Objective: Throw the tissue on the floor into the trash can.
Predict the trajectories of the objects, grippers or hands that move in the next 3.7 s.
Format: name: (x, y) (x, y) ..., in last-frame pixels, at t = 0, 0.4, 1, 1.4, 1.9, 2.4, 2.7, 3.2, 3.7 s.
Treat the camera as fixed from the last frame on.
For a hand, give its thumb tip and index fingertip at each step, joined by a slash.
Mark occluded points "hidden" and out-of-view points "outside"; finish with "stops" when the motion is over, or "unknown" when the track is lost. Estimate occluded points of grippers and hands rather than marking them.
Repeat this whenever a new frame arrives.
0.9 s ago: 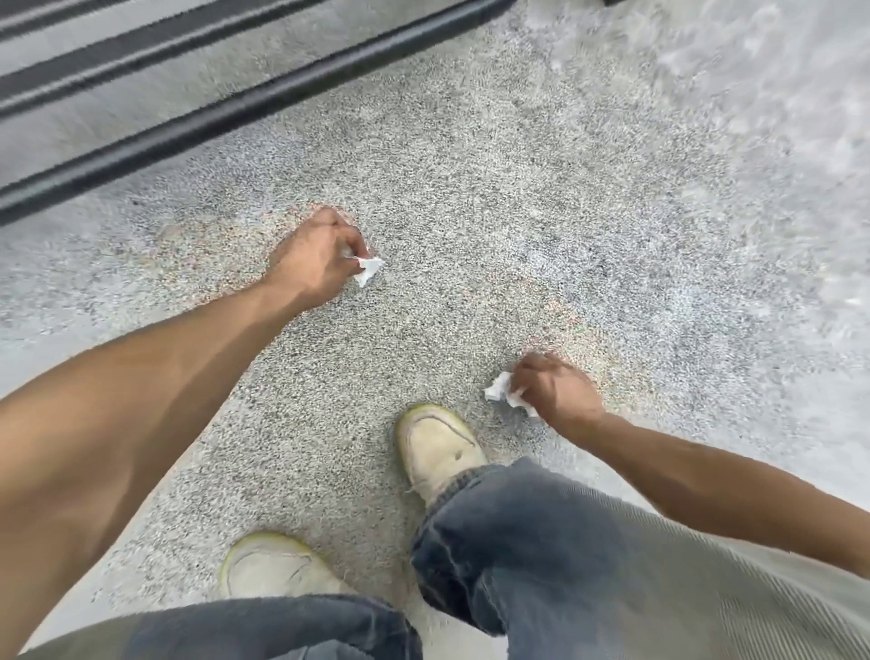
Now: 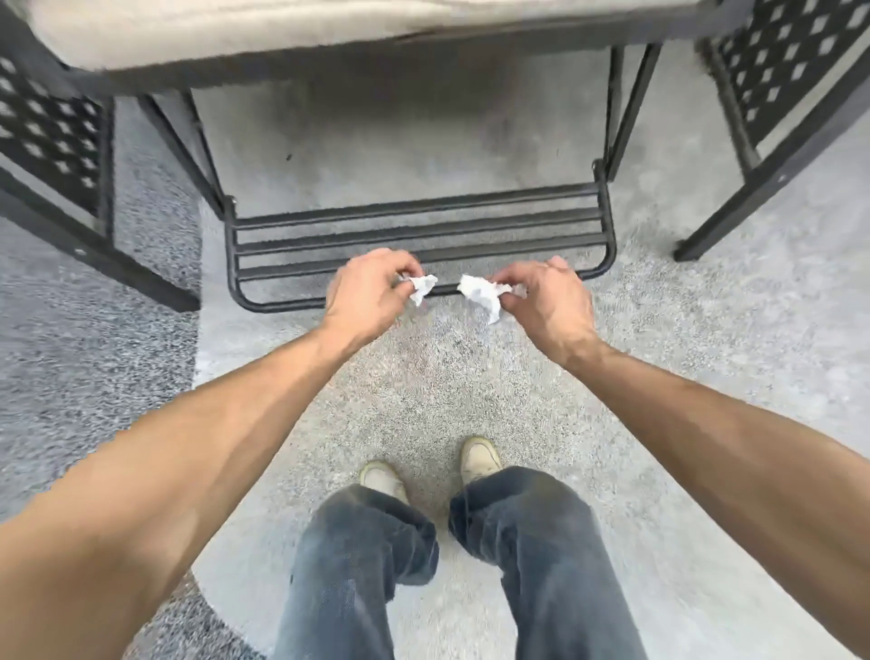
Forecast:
small crumpled white tissue: (421, 287) outside hidden hidden hidden hidden hidden hidden outside
larger crumpled white tissue: (483, 294) outside hidden hidden hidden hidden hidden hidden outside
left hand: (411, 278)/(420, 273) outside unknown
right hand: (500, 290)/(488, 272) outside unknown

